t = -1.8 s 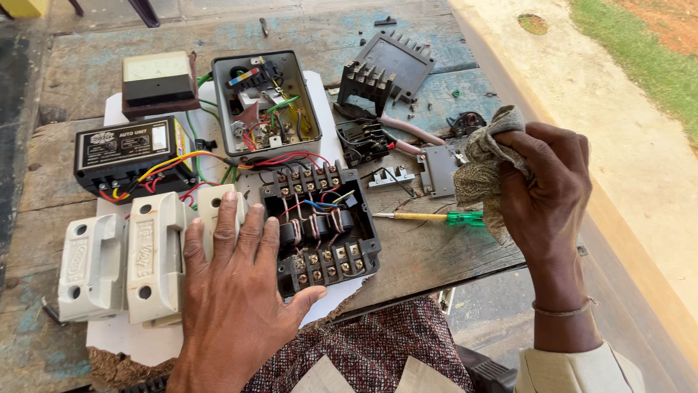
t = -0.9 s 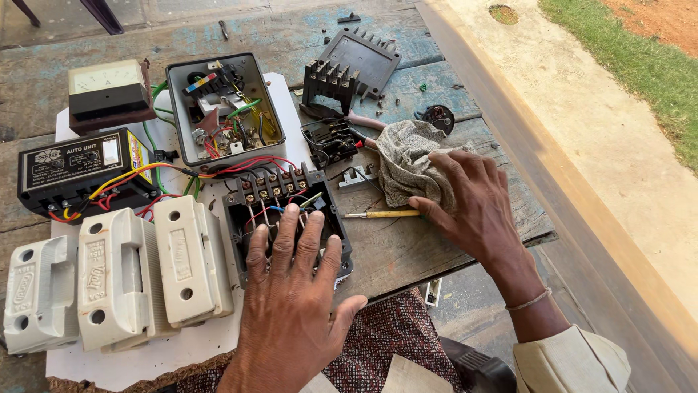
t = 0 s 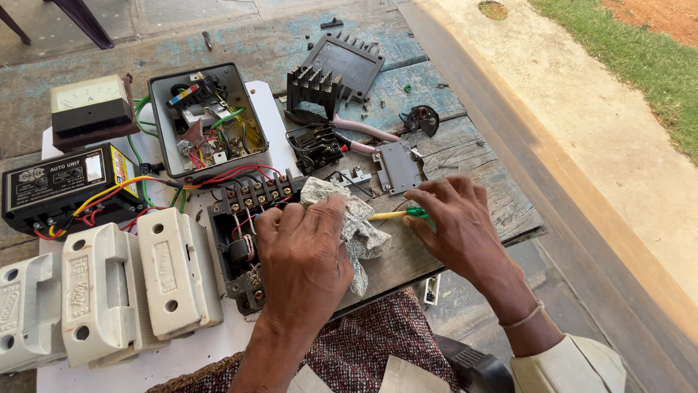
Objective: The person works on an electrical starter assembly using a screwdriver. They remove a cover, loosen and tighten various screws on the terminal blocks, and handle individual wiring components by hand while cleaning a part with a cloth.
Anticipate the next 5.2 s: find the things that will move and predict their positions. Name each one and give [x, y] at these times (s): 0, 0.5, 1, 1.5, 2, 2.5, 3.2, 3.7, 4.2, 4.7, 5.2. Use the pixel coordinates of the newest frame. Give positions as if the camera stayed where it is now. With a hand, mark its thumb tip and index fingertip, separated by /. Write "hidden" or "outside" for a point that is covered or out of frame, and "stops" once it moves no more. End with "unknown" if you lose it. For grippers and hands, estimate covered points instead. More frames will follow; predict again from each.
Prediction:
grey checked cloth rag: [351, 224] [344, 202] [352, 197] [375, 206] [374, 206] [377, 220] [356, 246] stops
green-handled screwdriver with yellow shaft: [401, 215] [459, 165] [395, 150] [422, 107] [436, 152] [423, 157] [307, 237] [304, 235] [294, 244] [269, 244] [302, 199]
small grey metal cover plate: [397, 167] [397, 167] [389, 161] [402, 152] [416, 202] [404, 213] [404, 213] hidden hidden hidden hidden
left hand: [336, 234]/[338, 196] [335, 216]/[334, 184] [392, 249]/[376, 197] [411, 248]/[412, 199] [429, 240]/[385, 164] [407, 277]/[400, 240] [232, 220]/[244, 226] [265, 260]/[276, 244] [308, 268]/[306, 249] [295, 266]/[295, 250] [181, 284]/[188, 270]
right hand: [405, 222]/[406, 195] [471, 183]/[472, 182] [385, 181]/[403, 140] [410, 138]/[417, 138] [423, 180]/[426, 181] [415, 192]/[429, 182] [348, 171]/[359, 152] [394, 92]/[365, 161] [337, 104]/[310, 162] [304, 119]/[273, 171] [404, 123]/[347, 168]

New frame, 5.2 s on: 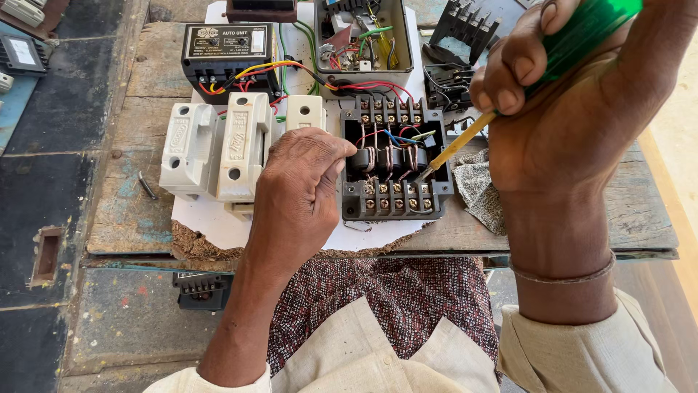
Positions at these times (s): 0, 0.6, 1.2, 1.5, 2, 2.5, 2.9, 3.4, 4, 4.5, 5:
green-handled screwdriver with yellow shaft: [502, 107] [520, 90] [487, 20] [475, 8] [474, 12] [473, 13] [475, 16] [473, 12] [472, 10] [464, 17] [469, 4]
left hand: [339, 160]/[352, 148] [345, 174]/[364, 158] [416, 89]/[424, 66] [439, 82]/[436, 74] [441, 82]/[438, 75] [439, 84]/[438, 76] [440, 86]/[437, 76] [442, 87]/[438, 78] [440, 64]/[445, 64] [444, 70]/[437, 74] [445, 71]/[438, 72]
right hand: [693, 39]/[563, 87] outside/[579, 79] outside outside outside outside outside outside outside outside outside

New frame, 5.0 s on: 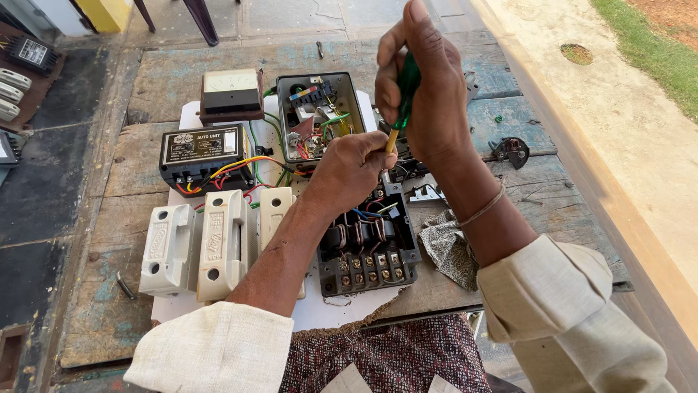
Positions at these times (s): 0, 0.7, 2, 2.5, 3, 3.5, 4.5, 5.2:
green-handled screwdriver with yellow shaft: [399, 120] [392, 122] [379, 134] [373, 130] [380, 121] [378, 124] [367, 118] [366, 123]
left hand: [396, 155]/[391, 154] [387, 154]/[385, 156] [375, 160]/[380, 150] [378, 158]/[381, 155] [378, 148]/[381, 147] [382, 158]/[370, 156] [363, 152]/[367, 161] [371, 159]/[372, 157]
right hand: [423, 15]/[390, 75] [436, 21]/[402, 57] [380, 44]/[386, 87] [377, 23]/[352, 91] [415, 25]/[365, 74] [399, 34]/[368, 74] [387, 27]/[362, 62] [375, 27]/[370, 72]

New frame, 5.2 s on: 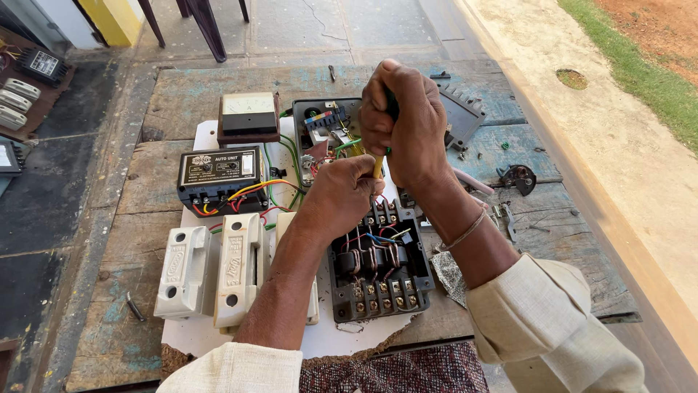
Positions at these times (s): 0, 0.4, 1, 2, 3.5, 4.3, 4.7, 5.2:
green-handled screwdriver with yellow shaft: [383, 147] [391, 141] [391, 146] [374, 142] [369, 138] [370, 142] [368, 138] [359, 140]
left hand: [382, 179]/[383, 177] [378, 179]/[375, 181] [392, 174]/[390, 171] [377, 175]/[368, 168] [383, 161]/[380, 164] [380, 172]/[373, 167] [375, 160]/[369, 169] [366, 161]/[362, 172]
right hand: [395, 57]/[388, 99] [398, 51]/[382, 92] [414, 42]/[377, 104] [402, 49]/[378, 98] [368, 48]/[368, 97] [402, 40]/[362, 78] [403, 37]/[376, 82] [377, 60]/[350, 70]

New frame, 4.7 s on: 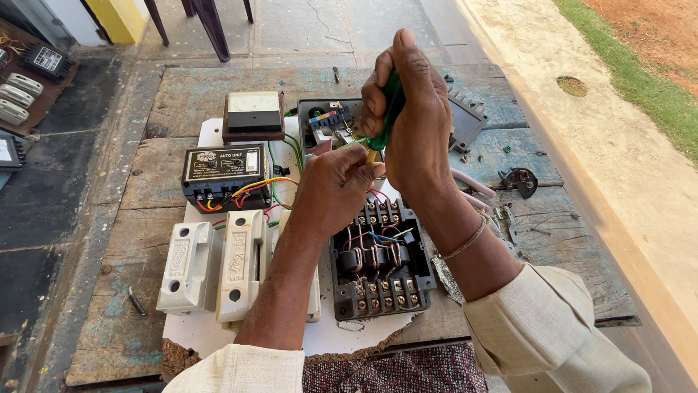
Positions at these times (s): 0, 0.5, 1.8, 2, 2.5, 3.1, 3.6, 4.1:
green-handled screwdriver with yellow shaft: [377, 142] [369, 145] [352, 161] [349, 164] [356, 156] [346, 153] [346, 156] [353, 156]
left hand: [382, 164]/[375, 172] [373, 165]/[368, 176] [364, 169]/[359, 179] [354, 179]/[358, 179] [357, 175]/[358, 187] [354, 170]/[352, 169] [354, 173]/[353, 174] [363, 171]/[367, 163]
right hand: [417, 42]/[387, 87] [391, 64]/[362, 73] [364, 63]/[355, 118] [346, 65]/[349, 121] [358, 69]/[351, 119] [343, 63]/[336, 123] [352, 49]/[330, 107] [357, 40]/[325, 101]

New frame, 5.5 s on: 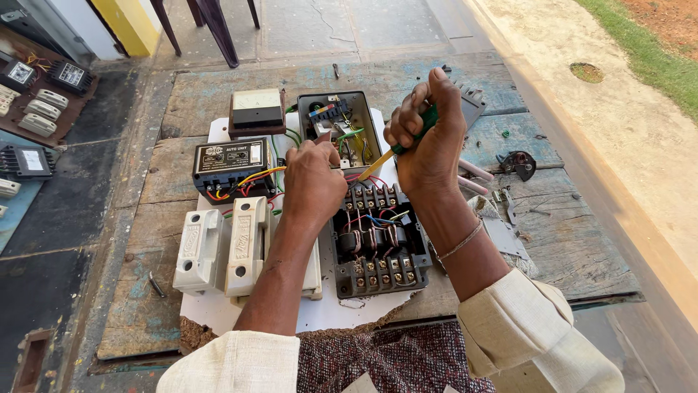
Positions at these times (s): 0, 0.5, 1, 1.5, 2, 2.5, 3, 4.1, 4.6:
green-handled screwdriver with yellow shaft: [396, 150] [383, 152] [353, 154] [413, 126] [388, 145] [403, 136] [388, 144] [376, 142] [385, 132]
right hand: [440, 73]/[422, 110] [415, 76]/[401, 114] [337, 108]/[352, 132] [462, 45]/[450, 81] [398, 87]/[399, 113] [443, 63]/[432, 90] [430, 77]/[410, 110] [407, 62]/[399, 101] [414, 46]/[411, 86]

